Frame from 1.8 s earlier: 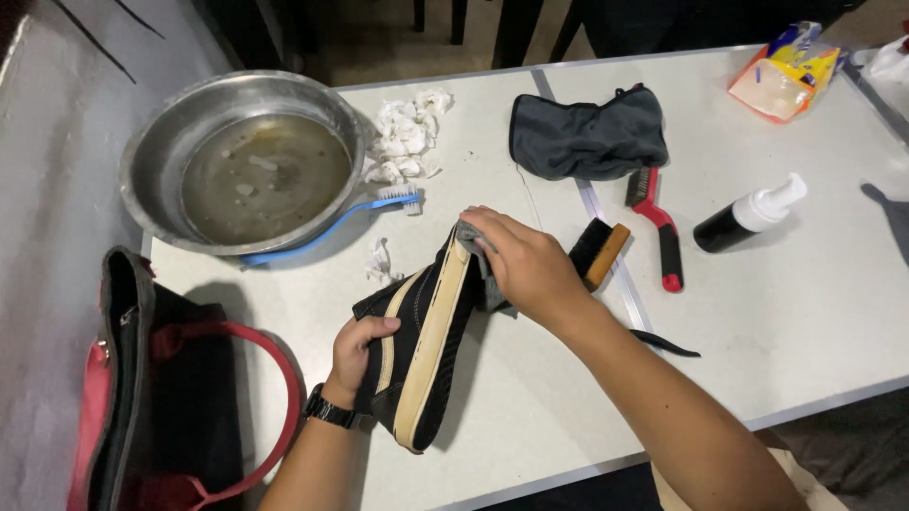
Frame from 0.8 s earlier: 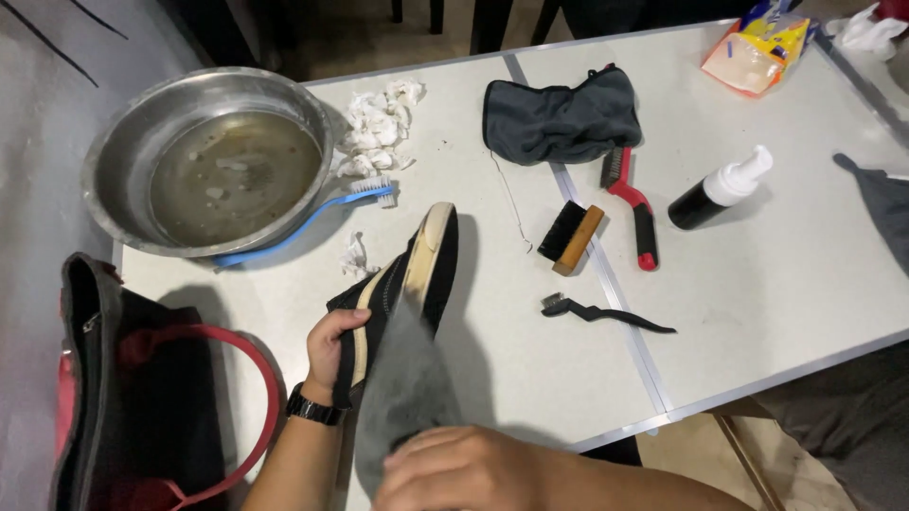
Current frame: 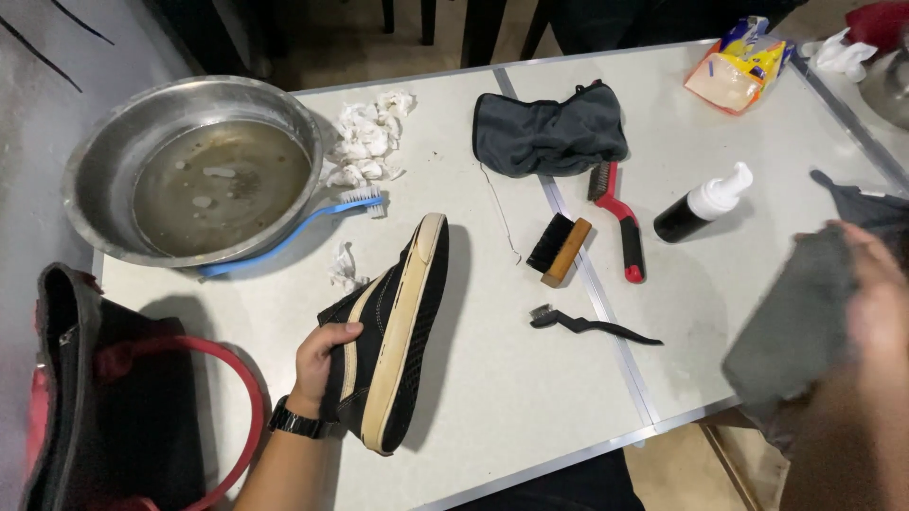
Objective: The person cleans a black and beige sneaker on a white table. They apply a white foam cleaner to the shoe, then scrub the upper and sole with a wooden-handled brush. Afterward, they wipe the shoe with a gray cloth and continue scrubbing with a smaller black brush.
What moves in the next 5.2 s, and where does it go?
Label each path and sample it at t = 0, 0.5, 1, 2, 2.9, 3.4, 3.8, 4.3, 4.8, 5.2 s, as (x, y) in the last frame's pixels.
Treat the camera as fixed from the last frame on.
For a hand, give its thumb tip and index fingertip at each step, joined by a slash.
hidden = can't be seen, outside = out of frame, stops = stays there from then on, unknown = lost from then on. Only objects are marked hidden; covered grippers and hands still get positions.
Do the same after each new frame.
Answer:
gray cloth: (795, 326) (739, 310) stops
small black brush: (594, 325) (585, 321) (577, 315) (508, 197) (472, 254) (464, 258) (451, 285) (458, 256) (457, 251) (441, 284)
left hand: (353, 330)/(366, 335) (348, 333)/(366, 338) (356, 335)/(374, 338) (374, 332)/(389, 319) (364, 335)/(377, 326) (361, 331)/(372, 327) (354, 331)/(365, 329) (361, 323)/(375, 318) stops
right hand: (835, 243)/(832, 227) (592, 339)/(588, 311) (586, 333)/(580, 314) (565, 195)/(550, 193) (505, 247)/(501, 249) (498, 252)/(493, 256) (480, 270)/(476, 276) (496, 251)/(489, 256) (497, 245)/(487, 248) (475, 270)/(467, 273)

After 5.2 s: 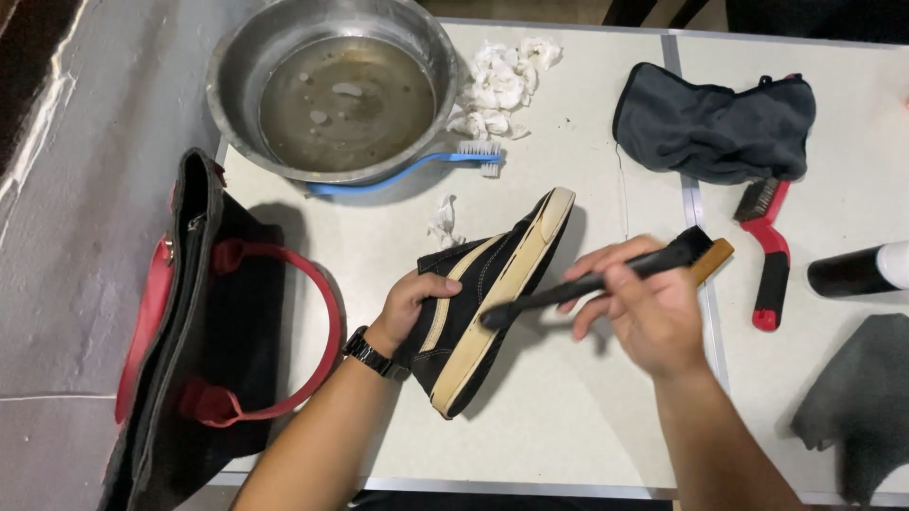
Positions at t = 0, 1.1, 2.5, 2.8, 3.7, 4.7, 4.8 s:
small black brush: (585, 285) (569, 299) (555, 346) (606, 269) (589, 286) (592, 287) (582, 279)
left hand: (456, 286)/(468, 280) (470, 304)/(485, 293) (466, 302)/(482, 300) (464, 297)/(476, 301) (473, 298)/(482, 292) (469, 293)/(479, 290) (468, 291)/(479, 286)
right hand: (607, 271)/(594, 271) (594, 284)/(582, 270) (587, 306)/(573, 302) (636, 246)/(633, 241) (597, 266)/(605, 225) (597, 302)/(615, 288) (603, 302)/(605, 284)

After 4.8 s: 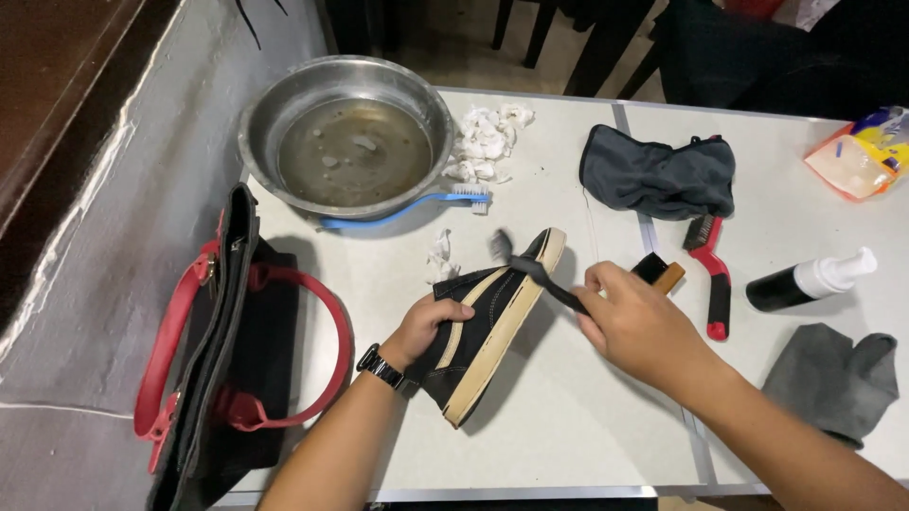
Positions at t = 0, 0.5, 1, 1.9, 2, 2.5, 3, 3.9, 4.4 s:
small black brush: (562, 294) (548, 321) (589, 264) (504, 367) (499, 389) (547, 299) (599, 251) (622, 251) (571, 305)
right hand: (581, 312)/(582, 297) (548, 339)/(560, 323) (561, 281)/(598, 267) (488, 367)/(527, 343) (478, 394)/(519, 367) (517, 316)/(555, 302) (559, 262)/(595, 260) (585, 256)/(614, 261) (546, 305)/(580, 296)

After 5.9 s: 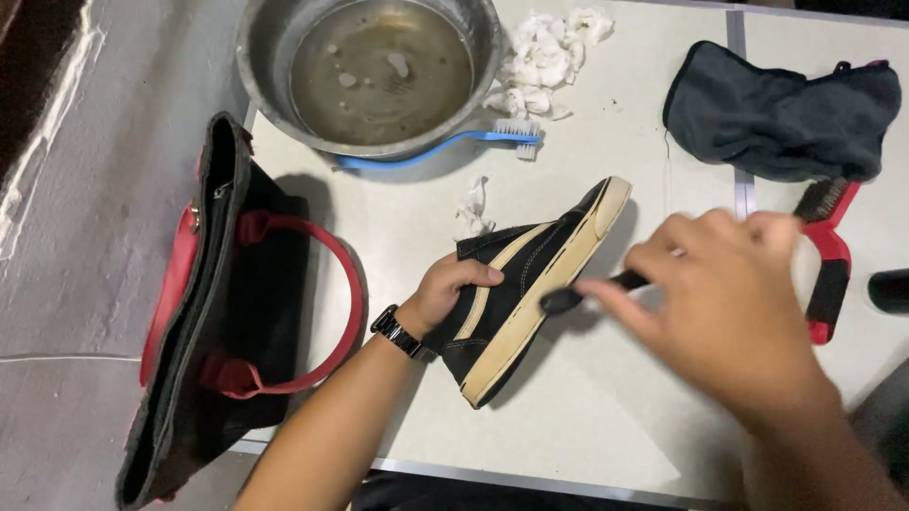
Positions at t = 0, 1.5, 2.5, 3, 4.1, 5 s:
small black brush: (636, 278) (645, 266) (657, 252) (605, 297) (572, 335) (575, 346)
right hand: (588, 292)/(638, 281) (583, 275)/(617, 271) (596, 259)/(639, 253) (559, 308)/(607, 294) (531, 335)/(589, 323) (539, 346)/(591, 325)

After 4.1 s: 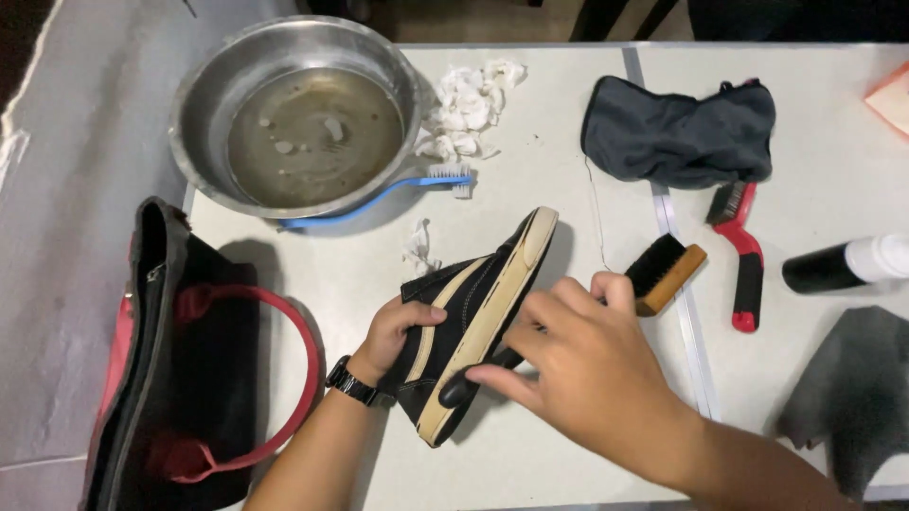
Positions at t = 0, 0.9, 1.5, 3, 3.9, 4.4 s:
small black brush: (508, 358) (513, 369) (587, 274) (590, 280) (567, 288) (614, 240)
right hand: (472, 364)/(523, 345) (479, 374)/(527, 346) (530, 295)/(569, 278) (543, 285)/(582, 281) (520, 301)/(564, 289) (559, 241)/(604, 238)

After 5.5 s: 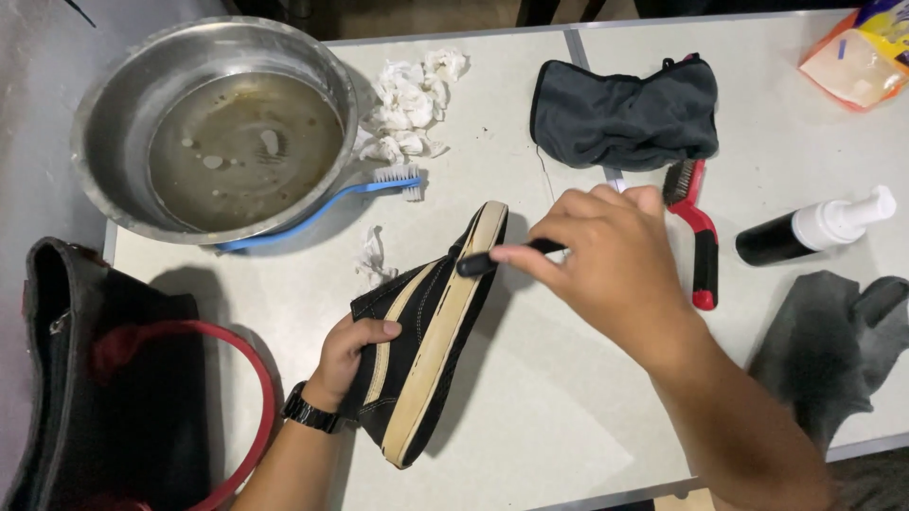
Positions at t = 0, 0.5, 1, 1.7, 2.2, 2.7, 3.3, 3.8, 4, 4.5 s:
small black brush: (545, 247) (568, 227) (546, 258) (549, 251) (530, 279) (524, 283) (533, 274) (523, 293) (544, 268) (512, 307)
left hand: (395, 328)/(415, 324) (397, 328)/(417, 318) (397, 329)/(412, 331) (397, 336)/(416, 326) (394, 333)/(407, 335) (394, 334)/(407, 337) (392, 333)/(402, 338) (397, 333)/(411, 331) (396, 335)/(411, 335) (396, 335)/(415, 326)
right hand: (496, 262)/(530, 253) (520, 232)/(557, 227) (502, 264)/(537, 258) (494, 261)/(543, 261) (476, 291)/(527, 289) (475, 295)/(526, 286) (483, 280)/(533, 277) (478, 305)/(526, 292) (497, 280)/(542, 266) (468, 317)/(516, 304)

